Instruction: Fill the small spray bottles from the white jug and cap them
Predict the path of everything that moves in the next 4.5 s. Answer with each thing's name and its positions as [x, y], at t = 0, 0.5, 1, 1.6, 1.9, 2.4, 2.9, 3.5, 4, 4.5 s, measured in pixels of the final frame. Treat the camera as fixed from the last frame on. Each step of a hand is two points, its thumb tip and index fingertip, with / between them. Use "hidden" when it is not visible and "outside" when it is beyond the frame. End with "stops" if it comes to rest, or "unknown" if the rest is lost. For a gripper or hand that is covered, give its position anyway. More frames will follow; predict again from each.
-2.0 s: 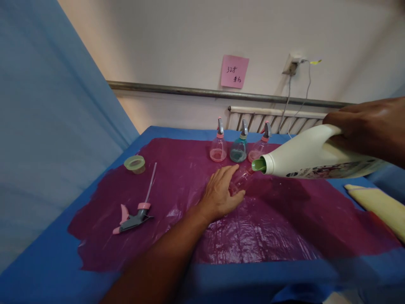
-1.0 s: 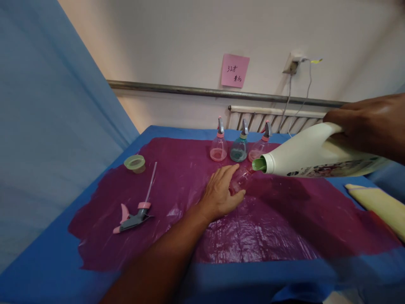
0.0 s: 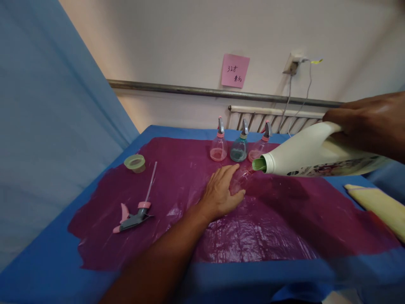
white detergent jug: [320, 153] [320, 153] [320, 152] [320, 154] [319, 157] [305, 163] [311, 162] [321, 160] stops
grey and pink spray head with tube: [134, 220] [134, 220] [134, 220] [134, 220] [134, 220] [134, 220] [134, 220] [134, 220] [134, 220] [128, 227]
left hand: [241, 191]/[239, 166] [241, 191]/[240, 166] [241, 191]/[239, 166] [241, 191]/[239, 166] [241, 190]/[239, 166] [240, 189]/[232, 160] [237, 185]/[232, 162] [237, 186]/[231, 161] [241, 189]/[234, 163] [242, 193]/[235, 165]
right hand: [338, 131]/[342, 132] [337, 131]/[341, 132] [336, 131]/[343, 131] [337, 135]/[341, 133] [335, 139]/[338, 137] [320, 152]/[320, 152] [318, 160]/[317, 162] [324, 209]/[319, 210] [321, 215]/[317, 212] [141, 217]/[142, 219]

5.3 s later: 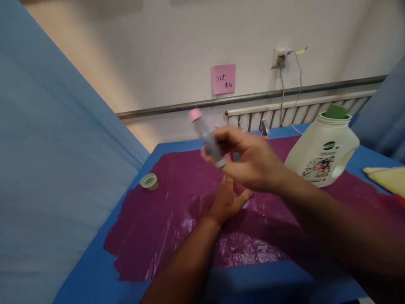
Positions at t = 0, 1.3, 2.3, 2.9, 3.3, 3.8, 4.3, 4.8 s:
clear pink spray bottle: [240, 189] [245, 182] stops
grey and pink spray head with tube: [208, 140] [245, 157] [247, 156] [248, 157] [248, 156] [247, 155] [247, 155] [247, 158]
right hand: [208, 163]/[203, 152] [248, 168]/[241, 161] [244, 172]/[249, 150] [246, 171]/[249, 147] [245, 173]/[251, 146] [243, 171]/[251, 148] [247, 170]/[249, 149] [240, 173]/[247, 153]

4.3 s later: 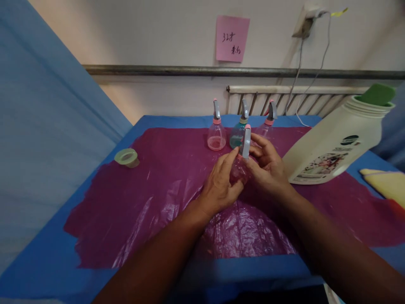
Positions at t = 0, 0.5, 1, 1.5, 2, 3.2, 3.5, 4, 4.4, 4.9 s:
left hand: [240, 180]/[239, 148] [241, 179]/[236, 148] [238, 178]/[235, 147] [240, 178]/[235, 147] [237, 177]/[234, 147] [221, 171]/[216, 135] [220, 171]/[212, 133] [221, 170]/[214, 135] [216, 164]/[204, 138] [168, 133]/[174, 155]
right hand: [242, 159]/[248, 134] [234, 161]/[245, 138] [241, 159]/[247, 138] [239, 159]/[246, 140] [237, 159]/[247, 141] [256, 175]/[249, 138] [258, 173]/[253, 136] [260, 170]/[256, 133] [254, 165]/[252, 152] [267, 149]/[277, 163]

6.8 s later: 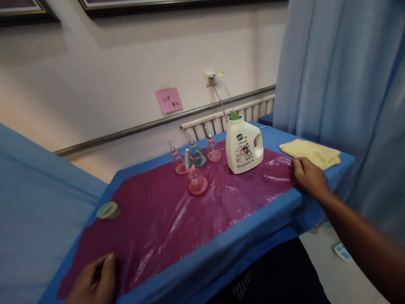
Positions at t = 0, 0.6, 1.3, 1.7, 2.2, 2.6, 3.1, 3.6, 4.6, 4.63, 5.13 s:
left hand: [114, 257]/[112, 262] [111, 256]/[111, 265] [118, 262]/[123, 260] [116, 266]/[119, 259] [112, 263]/[115, 260] [95, 271]/[101, 282] [94, 272]/[97, 299] [95, 273]/[98, 302] [94, 270]/[97, 299] stops
right hand: [293, 160]/[291, 162] [294, 163]/[293, 161] [293, 167]/[294, 165] [295, 167]/[296, 164] [294, 167]/[295, 164] [293, 167]/[293, 164] [293, 167]/[295, 170] [293, 168]/[298, 174] [292, 168]/[299, 178] stops

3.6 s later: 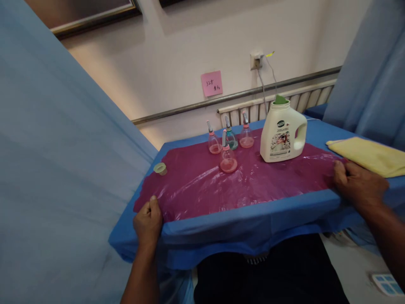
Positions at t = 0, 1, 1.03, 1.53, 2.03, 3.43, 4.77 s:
right hand: [337, 164]/[341, 173] [334, 164]/[341, 176] [334, 164]/[341, 176] [332, 164]/[340, 177] stops

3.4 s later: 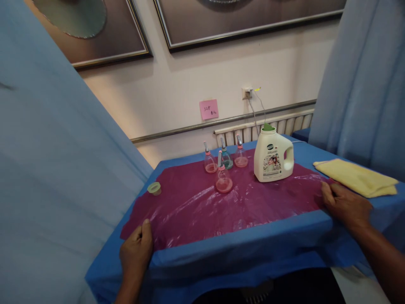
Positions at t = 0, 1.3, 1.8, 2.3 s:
left hand: [147, 222]/[150, 237] [148, 222]/[149, 239] [147, 225]/[146, 243] [159, 188]/[159, 191]

